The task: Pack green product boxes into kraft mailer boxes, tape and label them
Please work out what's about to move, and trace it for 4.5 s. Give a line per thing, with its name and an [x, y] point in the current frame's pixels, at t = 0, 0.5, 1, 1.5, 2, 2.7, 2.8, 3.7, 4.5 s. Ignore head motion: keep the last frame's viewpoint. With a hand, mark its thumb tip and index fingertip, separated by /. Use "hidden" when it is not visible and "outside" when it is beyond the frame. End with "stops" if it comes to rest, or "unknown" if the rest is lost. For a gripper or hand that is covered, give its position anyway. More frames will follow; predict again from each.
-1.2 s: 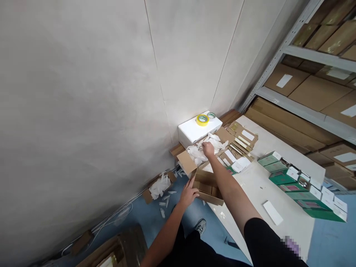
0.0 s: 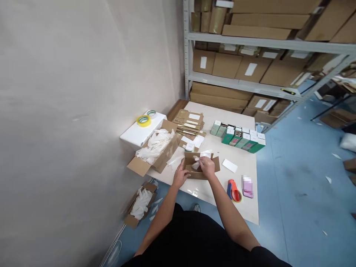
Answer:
open kraft mailer box: [197, 167] [209, 169] [206, 170] [206, 170] [206, 170] [206, 170] [206, 170] [206, 170] [211, 169]
handful of white paper filler: [198, 162] [205, 170] [212, 174] [212, 174] [212, 174] [212, 174] [212, 174] hidden hidden
green and white product box: [190, 148] [190, 148] [188, 147] [183, 148] [182, 148] [182, 148] [183, 146] [209, 163] [211, 172]
left hand: [189, 175]/[189, 174] [200, 173]/[202, 172] [188, 154]/[191, 150] [183, 149]/[182, 143] [182, 148]/[182, 146] [182, 149]/[182, 145] [183, 147]/[182, 143] [200, 161]/[201, 159] [200, 176]/[201, 176]
right hand: [200, 160]/[199, 159] [216, 159]/[216, 157] [197, 149]/[196, 149] [186, 148]/[184, 149] [186, 149]/[185, 150] [187, 150]/[184, 150] [189, 150]/[188, 150] [219, 170]/[224, 170] [220, 176]/[221, 171]

